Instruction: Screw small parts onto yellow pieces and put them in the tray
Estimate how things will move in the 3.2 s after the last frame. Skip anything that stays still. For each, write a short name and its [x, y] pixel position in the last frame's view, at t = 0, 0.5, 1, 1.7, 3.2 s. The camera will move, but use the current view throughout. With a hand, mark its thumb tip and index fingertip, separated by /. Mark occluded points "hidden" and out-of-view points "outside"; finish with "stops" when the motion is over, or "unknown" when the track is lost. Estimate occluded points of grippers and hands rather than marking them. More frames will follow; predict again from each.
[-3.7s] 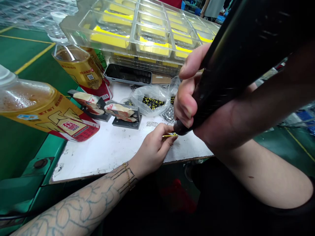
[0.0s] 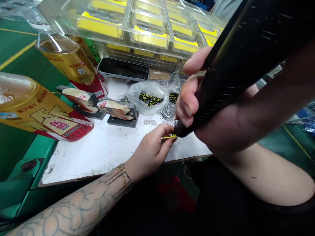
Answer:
black electric screwdriver: hidden hidden hidden [206, 58] [234, 68]
yellow plastic piece: [168, 137] [168, 137] [155, 127] [154, 127] [161, 134]
left hand: [174, 138]/[176, 133] [175, 138]/[177, 134] [165, 126]/[163, 120] [164, 126]/[162, 118] [171, 137]/[168, 121]

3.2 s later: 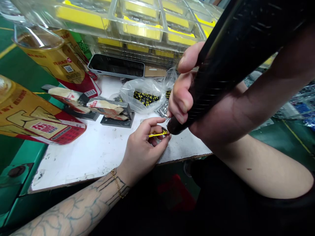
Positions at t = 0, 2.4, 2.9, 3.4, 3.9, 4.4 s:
black electric screwdriver: [236, 56] hidden hidden [240, 43] [241, 35] [238, 37]
yellow plastic piece: [157, 134] [163, 139] [162, 139] stops
left hand: [168, 137]/[164, 121] [174, 139]/[174, 136] [173, 139]/[174, 137] [172, 135]/[173, 134] stops

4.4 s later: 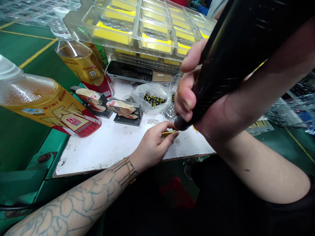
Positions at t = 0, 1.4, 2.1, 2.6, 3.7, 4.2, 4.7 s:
black electric screwdriver: [236, 52] outside stops
yellow plastic piece: [169, 132] [157, 129] [216, 17] hidden [174, 10] stops
yellow plastic piece: [184, 50] [184, 50] [184, 50] hidden [196, 114] [166, 130] [165, 135]
left hand: [178, 133]/[178, 132] [169, 127]/[170, 119] [175, 130]/[171, 126] [175, 135]/[172, 135] [174, 132]/[170, 118] [172, 137]/[173, 134] [174, 139]/[173, 138]

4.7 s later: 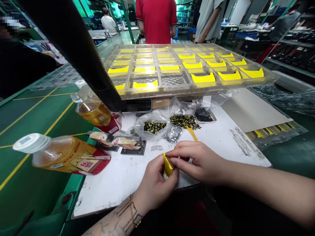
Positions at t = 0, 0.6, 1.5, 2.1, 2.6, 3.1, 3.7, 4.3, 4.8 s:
yellow plastic piece: [168, 165] [170, 163] [166, 157] [169, 166] [166, 167] [167, 167] [165, 162] stops
small black and yellow part: hidden hidden [192, 129] [171, 154] [168, 156] stops
left hand: [177, 168]/[177, 167] [183, 171]/[177, 171] [176, 159]/[176, 160] [179, 170]/[174, 174] [177, 176]/[174, 178] [178, 175]/[175, 177] [174, 169]/[176, 166] [170, 164]/[178, 165] [169, 165]/[171, 144]
right hand: [174, 162]/[166, 162] [185, 142]/[178, 140] [195, 132]/[198, 135] [172, 158]/[170, 151] [170, 157]/[170, 153] [170, 156]/[170, 153] [168, 155]/[168, 147] [170, 154]/[172, 160] [168, 151]/[171, 160]

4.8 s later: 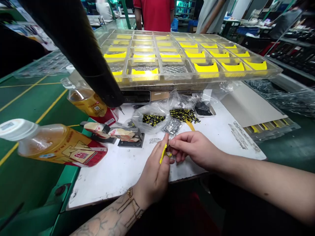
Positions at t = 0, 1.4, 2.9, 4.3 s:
black electric screwdriver: [81, 43] [81, 43] hidden [208, 83]
yellow plastic piece: [163, 153] [163, 156] [166, 147] [160, 148]
left hand: [169, 157]/[170, 137] [171, 159]/[169, 157] [163, 146]/[169, 147] [166, 152]/[163, 141]
right hand: [168, 142]/[171, 152] [172, 155]/[174, 161] unknown

